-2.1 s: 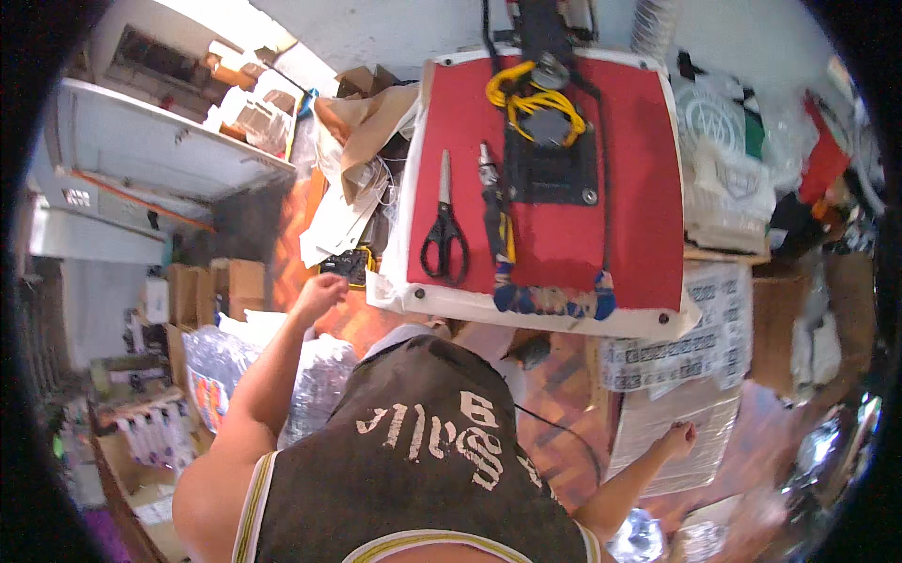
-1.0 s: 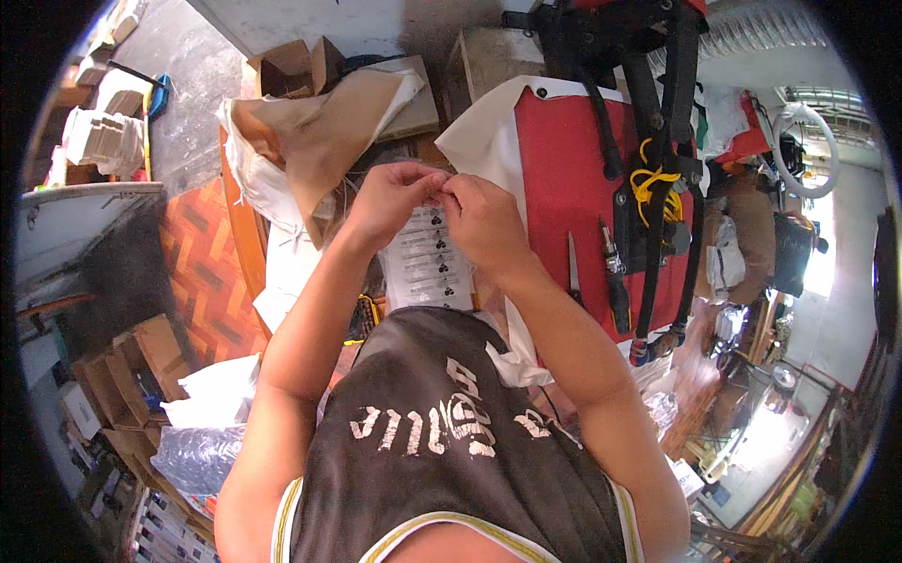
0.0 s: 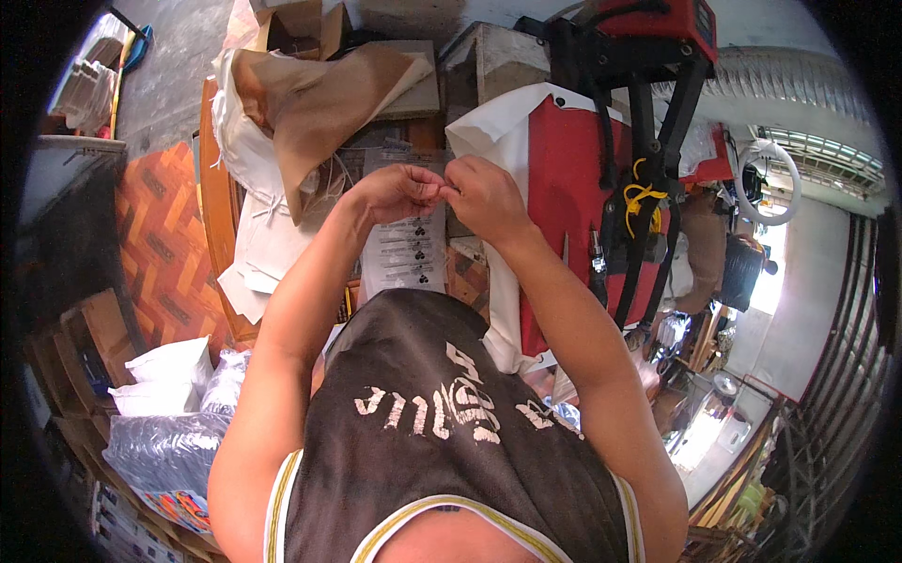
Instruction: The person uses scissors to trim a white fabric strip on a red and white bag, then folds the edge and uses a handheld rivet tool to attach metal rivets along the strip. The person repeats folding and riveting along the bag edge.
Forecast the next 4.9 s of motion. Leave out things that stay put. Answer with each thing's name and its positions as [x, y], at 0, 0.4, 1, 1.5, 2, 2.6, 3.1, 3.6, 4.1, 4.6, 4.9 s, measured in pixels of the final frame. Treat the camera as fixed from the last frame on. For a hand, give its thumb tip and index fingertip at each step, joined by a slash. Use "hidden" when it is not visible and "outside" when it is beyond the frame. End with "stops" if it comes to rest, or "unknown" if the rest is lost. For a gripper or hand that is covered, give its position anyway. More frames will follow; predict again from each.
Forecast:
white fabric cover sheet: [505, 162] [485, 230] [549, 206] [548, 198] [547, 201] [505, 235] [489, 236] [496, 258] [517, 164] [520, 172] [524, 173]
left hand: [435, 184]/[441, 185] [471, 124]/[468, 123] [504, 103]/[505, 99] [535, 107]/[533, 100] [534, 101]/[533, 92] [466, 88]/[488, 87] [520, 98]/[495, 79] [524, 95]/[498, 74] [519, 86]/[486, 69] [523, 83]/[487, 62] [522, 83]/[495, 58]
right hand: [444, 192]/[454, 182] [464, 171]/[492, 132] [582, 97]/[578, 91] [579, 95]/[575, 93] [572, 93]/[569, 96] [487, 117]/[488, 104] [484, 145]/[486, 134] [487, 173]/[493, 160] [476, 192]/[479, 176] [475, 205]/[479, 190] [473, 209]/[477, 194]

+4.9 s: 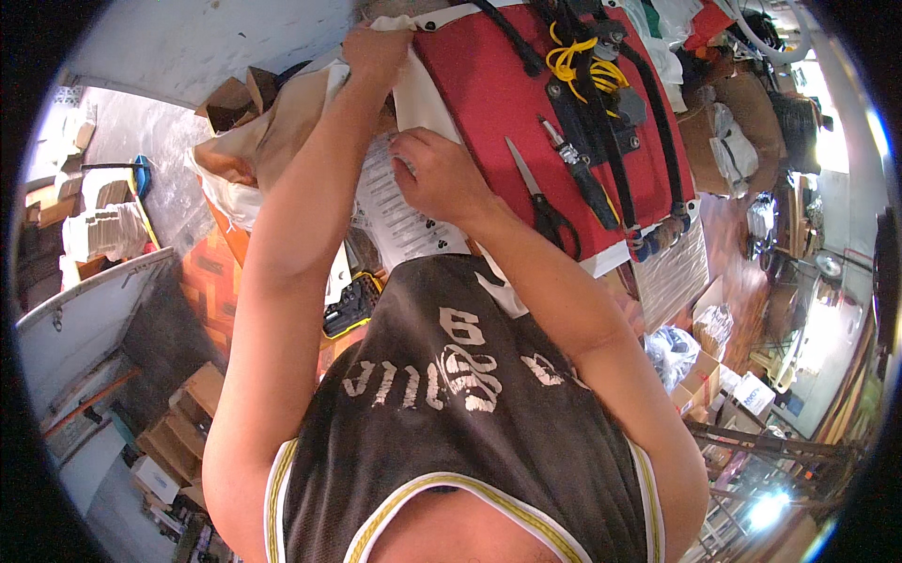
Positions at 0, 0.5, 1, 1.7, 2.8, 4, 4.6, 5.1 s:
white fabric cover sheet: [421, 107] [421, 135] [481, 153] [514, 102] [488, 140] [470, 111] [475, 128] [477, 134]
black and yellow ratchet screwdriver: [576, 167] [576, 167] [572, 155] hidden [502, 57] [397, 17] [375, 34] [387, 29]
left hand: [409, 32]/[378, 28] [399, 27]/[394, 26] [429, 29]/[431, 23] [487, 1]/[488, 4] outside [420, 50]/[424, 39] [402, 51]/[400, 50] [406, 63]/[401, 43]
right hand: [399, 164]/[396, 150] [437, 142]/[436, 132] [583, 167]/[590, 134] [371, 109]/[372, 102] outside outside [424, 42]/[425, 38] [424, 45]/[425, 36]

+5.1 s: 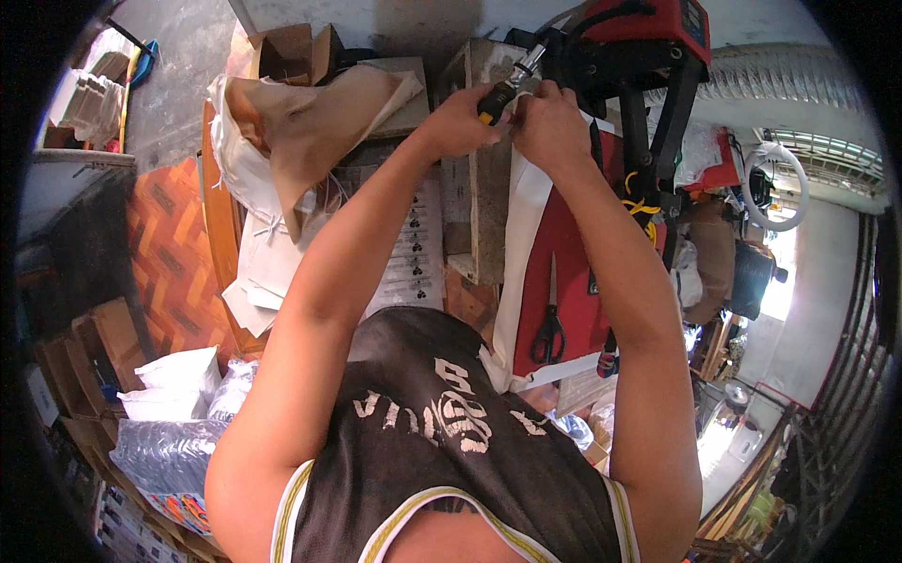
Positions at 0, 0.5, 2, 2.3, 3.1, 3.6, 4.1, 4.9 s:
black and yellow ratchet screwdriver: [505, 91] [440, 122] [458, 117] [459, 125] [472, 137] [462, 133] [465, 133] [466, 124]
left hand: [502, 134]/[501, 107] [434, 148]/[435, 116] [429, 147]/[445, 121] [430, 158]/[445, 132] [479, 175]/[461, 180] [454, 171]/[441, 158] [457, 170]/[446, 157] [448, 157]/[444, 137]

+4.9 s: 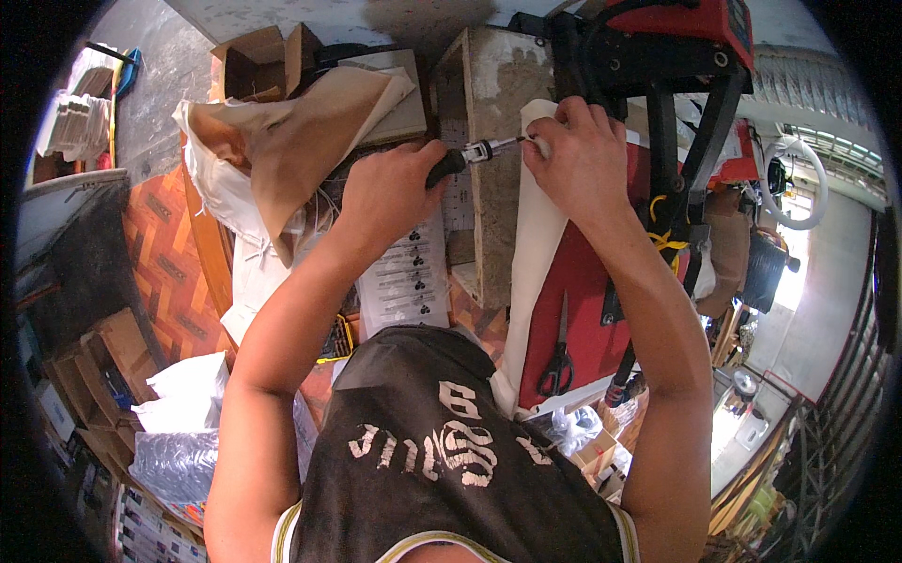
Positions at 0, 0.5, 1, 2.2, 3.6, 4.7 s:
white fabric cover sheet: [536, 242] [533, 241] [532, 241] [538, 276] stops
black and yellow ratchet screwdriver: [459, 158] [458, 163] [469, 168] [349, 253] [390, 302] [390, 302]
left hand: [443, 179]/[437, 154] [444, 185]/[433, 166] [478, 187]/[456, 200] [349, 262]/[332, 253] [204, 421]/[205, 417] [93, 252]/[95, 255]
right hand: [533, 148]/[540, 133] [536, 148]/[540, 130] [533, 153]/[536, 130] [480, 339]/[486, 328] [279, 380]/[283, 367] [195, 323]/[191, 328]

